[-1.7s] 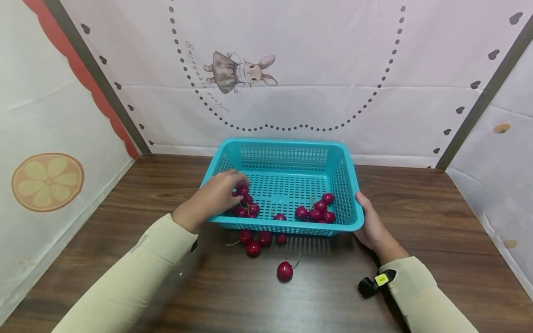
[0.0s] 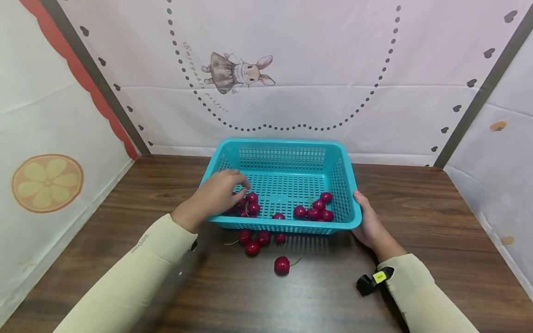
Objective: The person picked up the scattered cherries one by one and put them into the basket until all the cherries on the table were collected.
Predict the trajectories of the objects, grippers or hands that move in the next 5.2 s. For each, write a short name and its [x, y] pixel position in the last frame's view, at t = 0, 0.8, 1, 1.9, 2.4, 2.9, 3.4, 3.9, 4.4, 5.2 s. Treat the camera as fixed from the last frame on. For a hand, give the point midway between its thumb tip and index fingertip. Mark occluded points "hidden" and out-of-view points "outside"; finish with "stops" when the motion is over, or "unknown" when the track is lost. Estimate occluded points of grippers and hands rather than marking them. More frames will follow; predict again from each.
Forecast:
red cherry: [282, 265] [282, 265] [282, 265] [285, 269] [284, 272] [284, 274] [288, 270] [268, 217] [237, 180] [240, 196]
left hand: [239, 192] [278, 246] [281, 257] [279, 272] [277, 273] [279, 275] [283, 273] [263, 219] [234, 184] [235, 197]

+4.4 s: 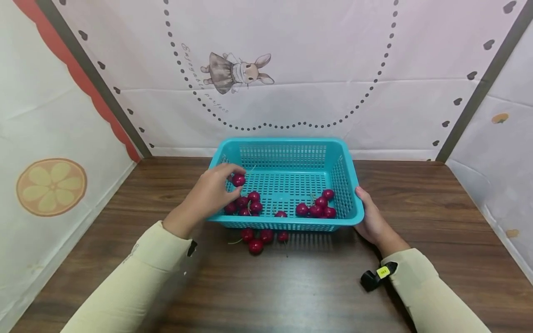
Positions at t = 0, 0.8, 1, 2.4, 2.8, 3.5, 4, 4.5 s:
red cherry: [238, 179] [242, 195] [243, 196] hidden hidden hidden [235, 191] [235, 191]
left hand: [235, 183] [236, 197] [237, 198] [239, 201] [238, 189] [242, 204] [254, 254] [254, 250]

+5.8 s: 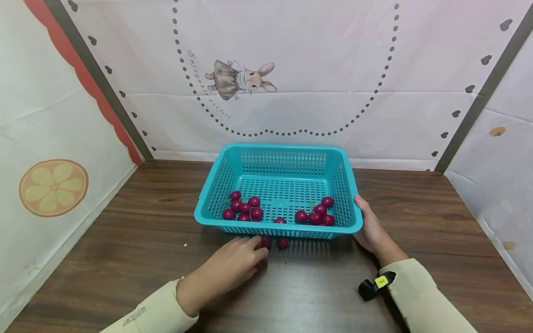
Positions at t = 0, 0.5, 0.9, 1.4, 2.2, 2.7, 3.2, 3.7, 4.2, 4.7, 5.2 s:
red cherry: [260, 265] [261, 268] [262, 268] [258, 231] [245, 199] [240, 195] [238, 202] [238, 205] [238, 209] [238, 214] [238, 214]
left hand: [252, 261] [254, 265] [257, 268] [255, 235] [238, 202] [235, 197] [237, 205] [237, 205] [237, 197] [237, 241] [240, 259]

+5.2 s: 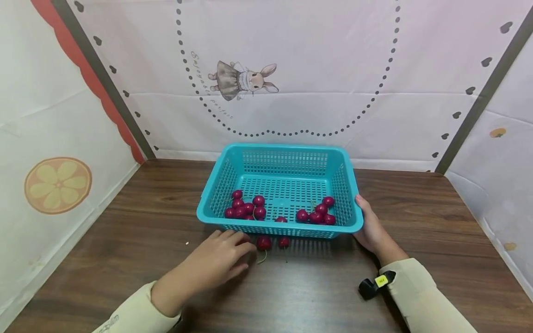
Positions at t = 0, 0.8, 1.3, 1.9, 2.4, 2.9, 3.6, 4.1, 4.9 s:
red cherry: [243, 252] [246, 259] [251, 254] [247, 206] [244, 190] [246, 193] [247, 200] hidden hidden
left hand: [242, 257] [241, 256] [248, 255] [246, 212] [239, 193] [242, 194] [242, 200] [244, 198] [252, 193]

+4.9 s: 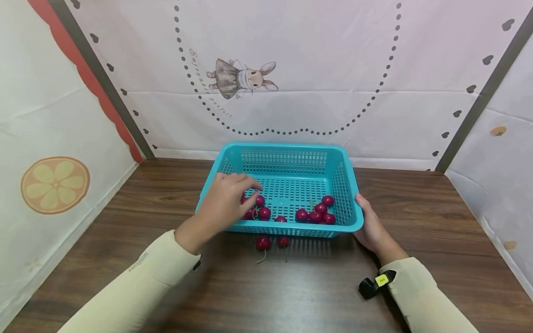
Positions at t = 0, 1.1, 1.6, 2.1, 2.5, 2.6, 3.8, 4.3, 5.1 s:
red cherry: [263, 242] hidden hidden hidden hidden hidden [247, 194] [245, 205] [245, 209]
left hand: [251, 193] [263, 253] [258, 248] [255, 249] [255, 251] [256, 253] [244, 198] [238, 207] [238, 209]

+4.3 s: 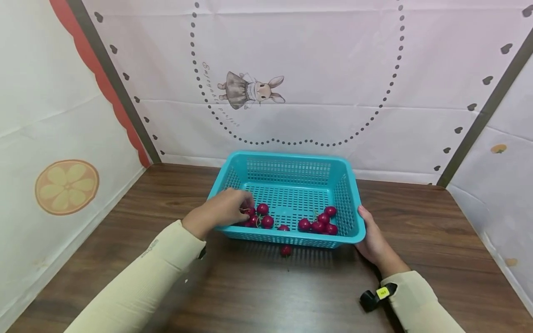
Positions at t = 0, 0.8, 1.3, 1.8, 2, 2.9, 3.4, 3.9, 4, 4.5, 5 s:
red cherry: [286, 250] [286, 250] [286, 250] hidden hidden hidden [300, 262] [274, 198] [268, 197] [254, 205] hidden
left hand: [242, 213] [242, 215] [265, 221] [276, 255] [270, 251] [276, 255] [289, 258] [267, 205] [262, 203] [249, 210] unknown

